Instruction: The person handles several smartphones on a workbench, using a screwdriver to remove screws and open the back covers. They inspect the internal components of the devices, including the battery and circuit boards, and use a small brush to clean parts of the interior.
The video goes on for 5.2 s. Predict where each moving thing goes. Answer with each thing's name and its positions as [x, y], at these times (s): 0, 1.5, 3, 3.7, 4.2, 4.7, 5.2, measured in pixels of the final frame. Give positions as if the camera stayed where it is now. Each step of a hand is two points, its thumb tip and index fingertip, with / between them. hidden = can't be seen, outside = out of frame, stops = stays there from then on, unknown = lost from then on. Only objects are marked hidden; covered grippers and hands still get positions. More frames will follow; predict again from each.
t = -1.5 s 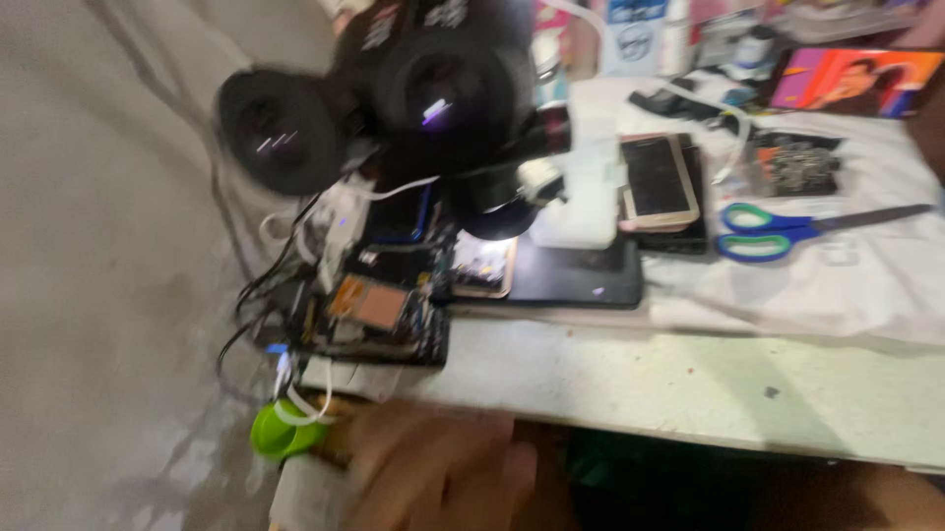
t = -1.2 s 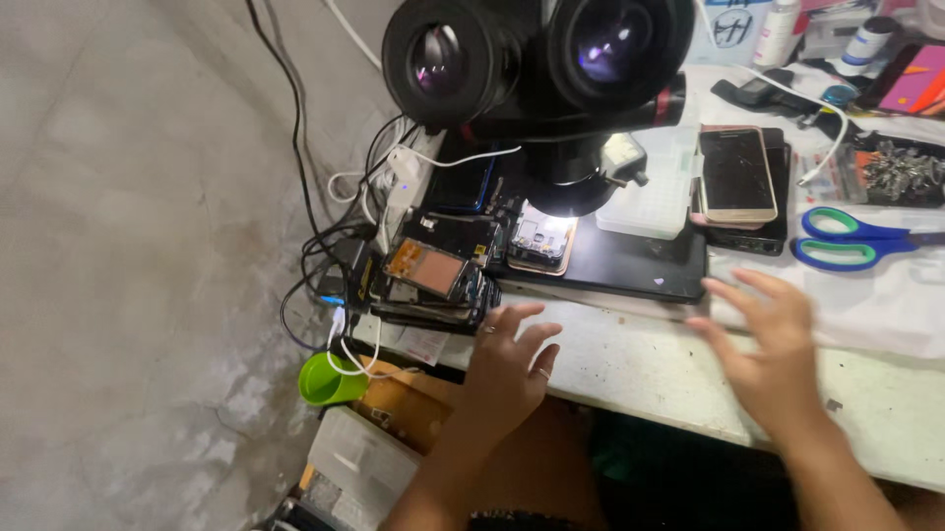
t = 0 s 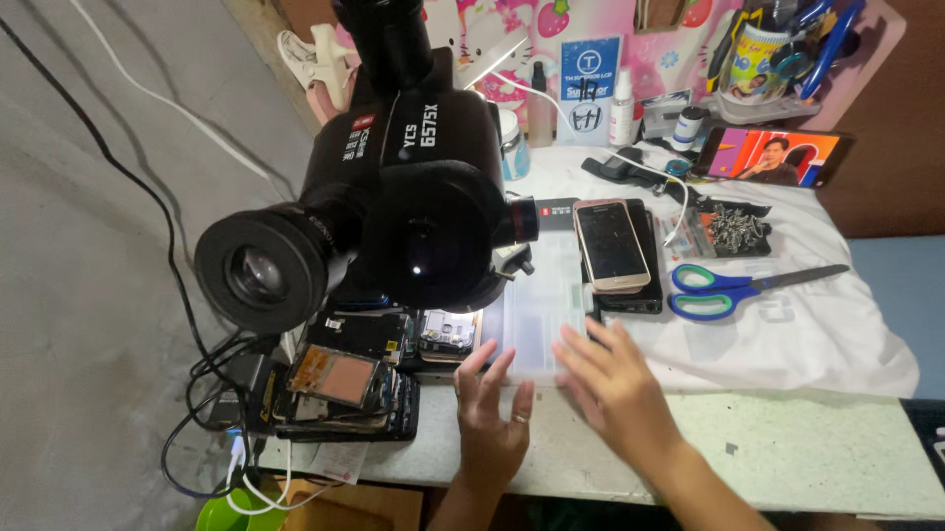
clear plastic tool box: [540, 307] [568, 410] [566, 408] [571, 408] [578, 415] [553, 415] [545, 369]
silver screwdriver with red cap: hidden [618, 435] [618, 435] [611, 427] [659, 408] [730, 295] [816, 366]
gold smartphone without back cover: [613, 243] [613, 243] [613, 243] [613, 243] [613, 243] [613, 243] [641, 249]
left hand: [535, 383]/[514, 353] [483, 366]/[511, 362] [489, 354]/[500, 352] [489, 354]/[498, 353] [514, 400]/[489, 367] [489, 429]/[452, 403] [492, 415]/[455, 393]
right hand: [565, 381]/[561, 348] [635, 503]/[634, 496] [645, 471]/[642, 464] [649, 421]/[634, 402] [679, 420]/[672, 402] [683, 283]/[706, 296] [674, 263]/[686, 273]

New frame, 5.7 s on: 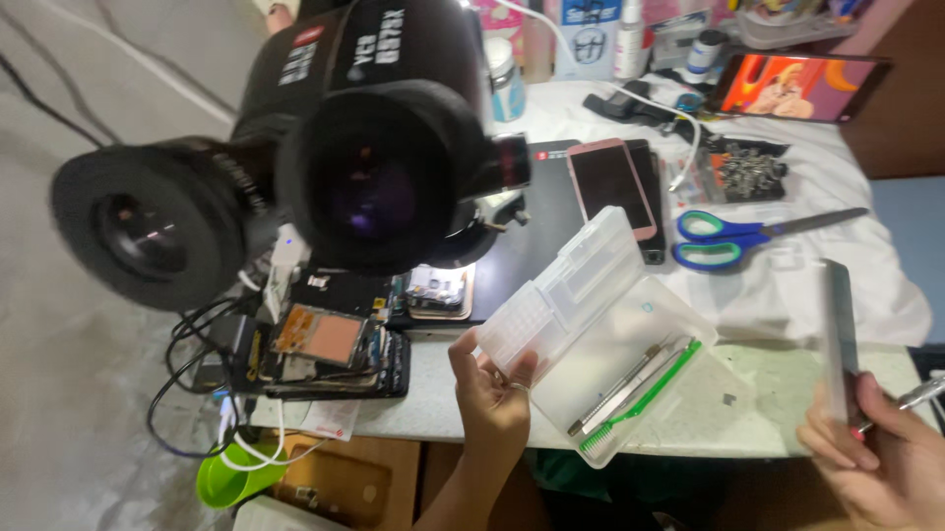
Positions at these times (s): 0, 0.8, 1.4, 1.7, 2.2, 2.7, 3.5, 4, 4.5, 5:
clear plastic tool box: [598, 336] [799, 242] [789, 244] stops
silver screwdriver with red cap: [916, 398] hidden hidden [771, 374] [775, 368] [775, 368] [781, 372] [761, 375] [731, 368] [765, 362]
gold smartphone without back cover: [839, 347] outside [706, 364] [628, 353] [628, 357] [628, 355] [631, 356] [629, 362] [623, 413] [642, 339]
left hand: [533, 356]/[492, 326] [730, 237]/[695, 199] [661, 335]/[657, 288] [571, 352]/[575, 324] [561, 359]/[575, 328] [559, 361]/[574, 327] [561, 359]/[574, 329] [566, 362]/[576, 328] [605, 350]/[613, 326] [582, 357]/[584, 315]
right hand: [869, 387]/[832, 380] [911, 381]/[867, 379] [717, 392]/[667, 402] [712, 357]/[683, 368] [707, 357]/[682, 362] [707, 357]/[685, 365] [713, 358]/[686, 369] [699, 361]/[680, 354] [672, 364]/[649, 367] [705, 353]/[690, 332]

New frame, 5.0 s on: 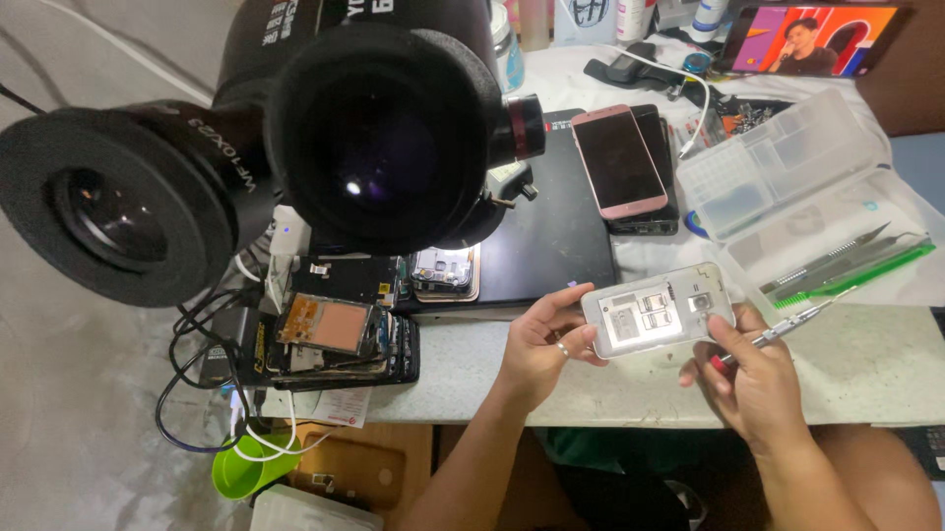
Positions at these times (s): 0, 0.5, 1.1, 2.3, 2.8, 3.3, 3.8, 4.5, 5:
silver screwdriver with red cap: [783, 329] [782, 331] [784, 335] [792, 332] [784, 337] [776, 344] [817, 365] [767, 352] [721, 351]
gold smartphone without back cover: [659, 311] [660, 312] [660, 313] [659, 319] [664, 323] [661, 324] [630, 358] stops
left hand: [595, 332]/[594, 290] [592, 330]/[595, 288] [590, 329]/[595, 289] [613, 367]/[614, 363] [618, 366]/[600, 307] [618, 375]/[605, 303] [589, 406]/[586, 325] outside outside/[761, 507]
right hand: [721, 323]/[704, 302] [720, 324]/[705, 313] [720, 326]/[713, 320] [751, 317]/[709, 291] [721, 328]/[716, 300] [715, 335]/[714, 311] [740, 340]/[738, 310] [723, 348]/[738, 325] [723, 371]/[728, 354]

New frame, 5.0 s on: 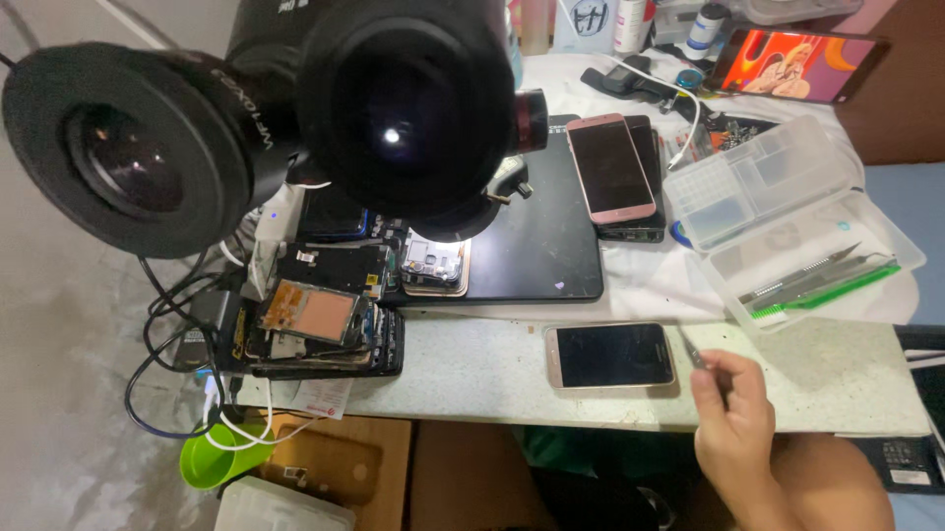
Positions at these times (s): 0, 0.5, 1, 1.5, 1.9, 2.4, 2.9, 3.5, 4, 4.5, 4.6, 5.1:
silver screwdriver with red cap: [697, 358] [559, 361] [599, 408] [603, 285] [605, 203] [581, 270] [554, 343] [543, 341] [570, 348] [582, 355] stops
gold smartphone without back cover: [610, 355] [610, 355] [611, 361] [585, 224] [551, 178] stops
pink Samsung smartphone: [611, 168] [611, 168] [607, 191] [719, 227] [713, 278] [685, 292] [643, 348] [633, 344] [657, 317] [653, 307] stops
left hand: outside/[731, 496] [592, 362]/[588, 347] [578, 391]/[582, 353] [549, 280]/[548, 242] [568, 211]/[559, 181] [670, 340]/[660, 290] [584, 340]/[603, 339] [574, 333]/[599, 336] [604, 348]/[618, 327] [614, 363]/[631, 318] [614, 365]/[632, 317] [625, 369]/[639, 316]
right hand: [698, 378]/[704, 361] [632, 323]/[635, 297] [621, 243]/[603, 214] [768, 273]/[776, 250] [744, 333]/[760, 309] [687, 362]/[713, 345] [694, 341]/[720, 292] [711, 337]/[704, 302] [702, 314]/[716, 282] [695, 322]/[681, 280] stops

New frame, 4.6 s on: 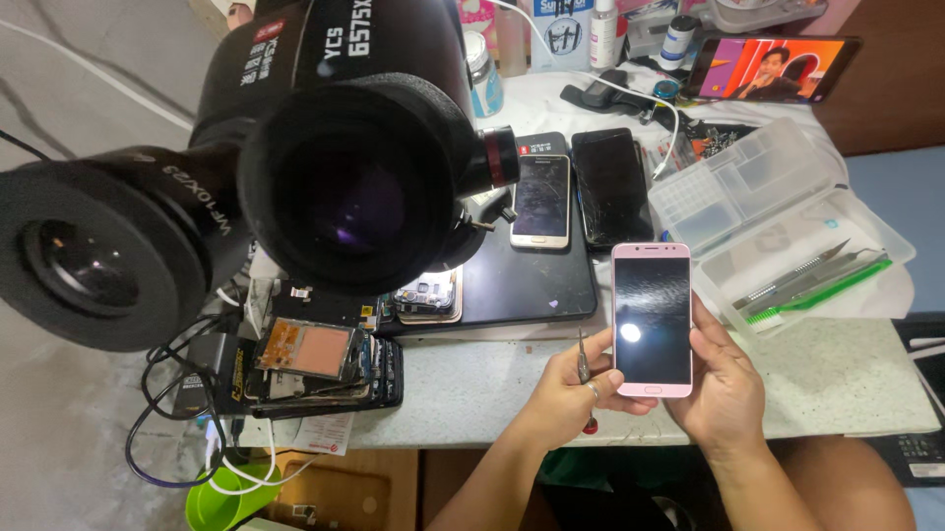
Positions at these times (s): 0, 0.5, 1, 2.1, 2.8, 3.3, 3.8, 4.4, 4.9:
silver screwdriver with red cap: [583, 372] [587, 373] [610, 390] [653, 432] [639, 436] [600, 372] [588, 371] [603, 389] [644, 391]
pink Samsung smartphone: [653, 320] [656, 319] [666, 320] [727, 337] [681, 340] [657, 308] [658, 323] [697, 344] [756, 340]
left hand: [617, 378]/[631, 328] [627, 382]/[637, 327] [651, 402]/[659, 337] [670, 435]/[708, 386] [676, 431]/[669, 364] [630, 375]/[631, 325] [623, 382]/[648, 364] [642, 406]/[662, 391] [693, 404]/[708, 378]
right hand: [694, 331]/[676, 288] [691, 329]/[681, 290] [671, 358]/[680, 297] [803, 338]/[681, 309] [680, 338]/[696, 295] [647, 333]/[703, 281] [714, 312]/[672, 294] [748, 327]/[657, 304] [673, 377]/[599, 383]

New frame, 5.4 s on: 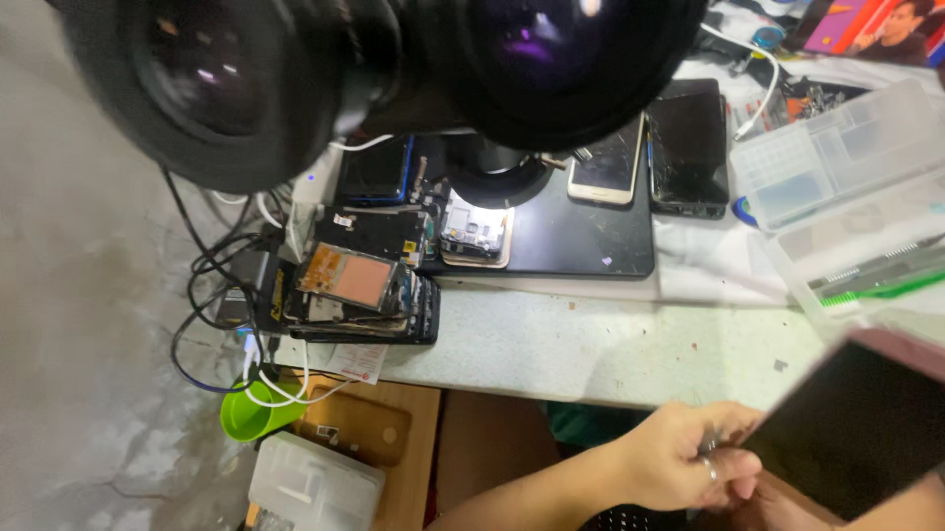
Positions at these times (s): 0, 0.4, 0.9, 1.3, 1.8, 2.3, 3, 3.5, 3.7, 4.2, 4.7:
silver screwdriver with red cap: [709, 444] [708, 445] [729, 411] [723, 390] [642, 320] [625, 317] [611, 303] [598, 335] [642, 390] [612, 203] [612, 184]
pink Samsung smartphone: [856, 428] [862, 443] [878, 417] [849, 361] [822, 346] [755, 310] [744, 325] [732, 326] [686, 297] [612, 157] [610, 141]
left hand: [748, 455]/[761, 435] [752, 461]/[777, 433] [773, 434]/[789, 412] [752, 396]/[765, 373] [625, 329]/[626, 323] [602, 324]/[604, 322] [589, 322]/[605, 296] [603, 338]/[611, 312] [647, 383]/[651, 322] [623, 223]/[623, 193] [609, 197]/[593, 175]
right hand: [780, 409]/[722, 384] [795, 426]/[746, 400] [746, 400]/[714, 381] [773, 390]/[773, 351] [834, 323]/[790, 308] [801, 308]/[740, 306] [819, 306]/[717, 302] [800, 298]/[695, 286] [747, 267]/[673, 254] [689, 219]/[685, 175] [686, 220]/[688, 191]

